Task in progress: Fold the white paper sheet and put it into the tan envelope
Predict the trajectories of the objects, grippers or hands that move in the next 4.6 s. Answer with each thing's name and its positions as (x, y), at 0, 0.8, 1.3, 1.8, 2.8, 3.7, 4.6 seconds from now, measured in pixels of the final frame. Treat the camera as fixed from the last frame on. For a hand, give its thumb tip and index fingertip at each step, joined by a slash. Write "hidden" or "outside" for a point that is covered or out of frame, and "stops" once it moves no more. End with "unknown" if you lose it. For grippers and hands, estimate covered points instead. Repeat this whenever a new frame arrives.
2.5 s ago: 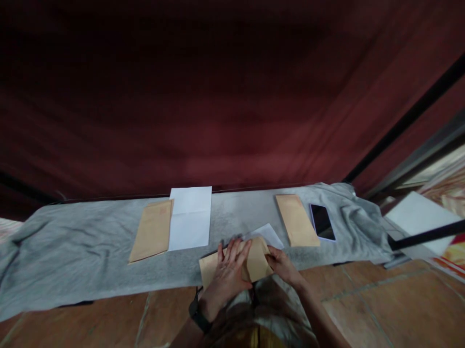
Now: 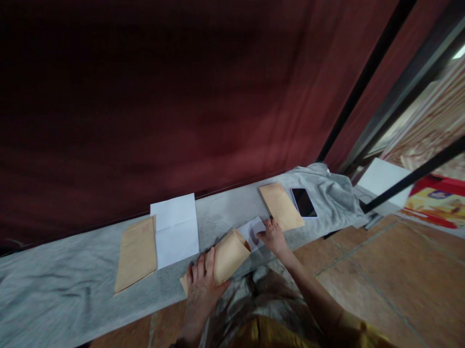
tan envelope: (219, 265) (218, 265) (221, 265) (229, 261) (230, 260) (231, 241) (239, 225)
left hand: (222, 275)/(212, 250) (223, 277)/(211, 250) (225, 280)/(215, 250) (231, 278)/(224, 247) (231, 278)/(226, 248) (242, 254)/(241, 248) (233, 237)/(228, 221)
right hand: (261, 234)/(261, 229) (271, 228)/(273, 230) (265, 234)/(267, 239) (253, 247)/(252, 253) (248, 249)/(250, 250) (251, 246)/(246, 244) (257, 242)/(252, 235)

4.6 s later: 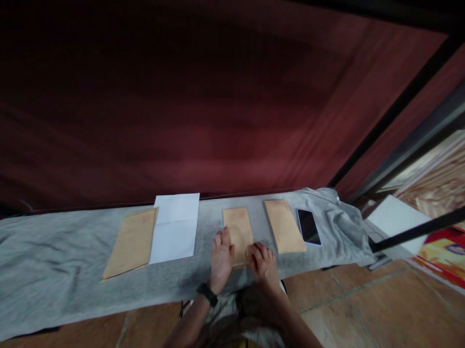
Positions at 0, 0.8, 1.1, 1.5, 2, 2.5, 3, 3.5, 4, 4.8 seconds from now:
left hand: (230, 246)/(228, 229) (251, 227)/(250, 216) (252, 239)/(253, 226) (253, 256)/(256, 241) (252, 281)/(254, 263) (250, 270)/(256, 262) (247, 267)/(253, 264) (242, 271)/(251, 265) (245, 271)/(251, 266) (246, 268)/(250, 266)
right hand: (254, 258)/(250, 249) (253, 258)/(249, 249) (254, 258)/(251, 253) (259, 259)/(253, 250) (255, 257)/(249, 249) (241, 234)/(237, 223) (241, 232)/(237, 220) (245, 250)/(235, 240) (235, 227)/(231, 218) (240, 229)/(237, 219)

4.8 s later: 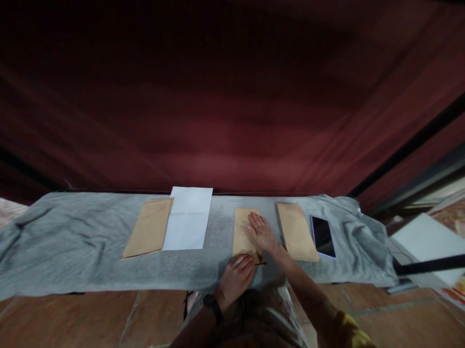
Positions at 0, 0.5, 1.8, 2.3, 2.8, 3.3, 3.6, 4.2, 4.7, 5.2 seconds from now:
tan envelope: (248, 235) (248, 235) (253, 226) (251, 237) stops
left hand: (253, 269)/(258, 267) (251, 265)/(257, 260) (254, 254)/(248, 238) (245, 257)/(240, 239) (246, 251)/(246, 238) (259, 224)/(260, 212) (261, 229)/(262, 218) (262, 251)/(265, 236) (261, 287)/(266, 262) (257, 296)/(265, 271)
right hand: (250, 229)/(247, 218) (259, 245)/(252, 236) (262, 260)/(255, 248) (255, 264)/(248, 269) (255, 276)/(251, 258) (258, 276)/(252, 257) (259, 276)/(253, 257) (257, 275)/(254, 260) (265, 270)/(258, 257) (250, 235)/(247, 223)

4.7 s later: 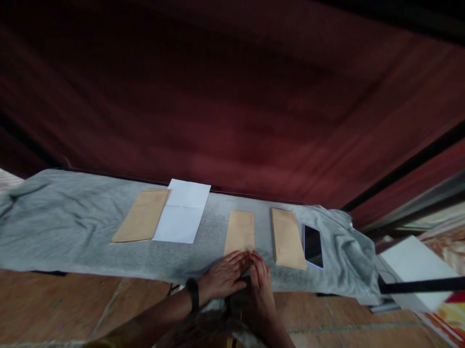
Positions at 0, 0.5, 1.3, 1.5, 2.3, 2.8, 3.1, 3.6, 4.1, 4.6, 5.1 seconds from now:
left hand: (246, 288)/(254, 264) (241, 296)/(252, 272) (241, 296)/(252, 271) (241, 296)/(253, 271) (241, 294)/(248, 275) (226, 288)/(234, 268) (236, 275)/(239, 256) (255, 231)/(256, 220) (253, 248)/(256, 234) (248, 281)/(252, 257) (232, 295)/(237, 267)
right hand: (252, 271)/(246, 258) (242, 235)/(240, 223) (233, 228)/(229, 219) (235, 224)/(231, 214) (238, 256)/(233, 242) (246, 281)/(242, 262) (247, 284)/(246, 264) (247, 281)/(247, 261) (248, 283)/(247, 263) (248, 284)/(246, 264) (253, 285)/(251, 265)

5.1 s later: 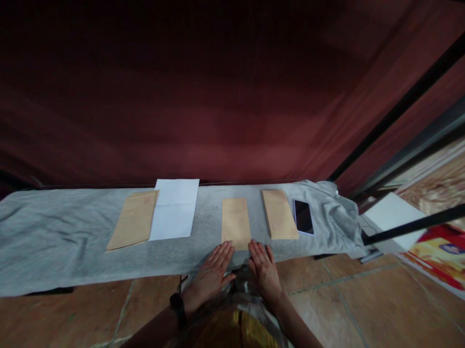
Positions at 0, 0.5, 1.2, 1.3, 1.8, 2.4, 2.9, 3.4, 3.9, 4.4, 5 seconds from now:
tan envelope: (235, 223) (235, 223) (233, 205) (227, 210) (231, 225) stops
left hand: (234, 274)/(235, 250) (235, 251)/(239, 244) (233, 227)/(235, 230) (226, 225)/(227, 229) (227, 246)/(231, 259) (245, 223)/(245, 211) (246, 220)/(248, 208) (244, 242)/(249, 229) (238, 266)/(242, 244) (229, 269)/(235, 249) (229, 268)/(236, 249)
right hand: (252, 262)/(248, 245) (255, 257)/(250, 243) (255, 244)/(256, 229) (253, 246)/(255, 230) (238, 266)/(234, 248) (240, 263)/(234, 248) (243, 263)/(234, 247) (242, 263)/(235, 249) (245, 263)/(239, 247) (243, 246)/(240, 232) (235, 213)/(239, 204)

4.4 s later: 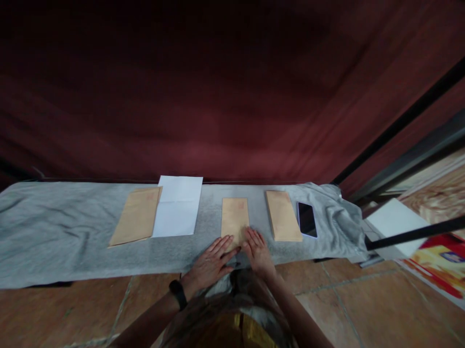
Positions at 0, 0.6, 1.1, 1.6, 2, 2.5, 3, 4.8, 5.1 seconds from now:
tan envelope: (235, 223) (235, 223) (235, 223) (235, 223) (235, 223) (235, 223) (235, 223) (248, 220) (244, 222)
left hand: (232, 269)/(239, 249) (232, 268)/(239, 249) (231, 267)/(239, 250) (231, 268)/(234, 253) (231, 266)/(239, 250) (230, 265)/(239, 250) (230, 266)/(238, 248) (244, 241)/(238, 226) (245, 242)/(233, 226)
right hand: (246, 246)/(244, 232) (238, 212)/(243, 204) (239, 223)/(243, 212) (226, 237)/(225, 224) (228, 219)/(229, 208) (238, 218)/(241, 208) (238, 255)/(238, 240) (252, 239)/(243, 243) (247, 245)/(240, 249)

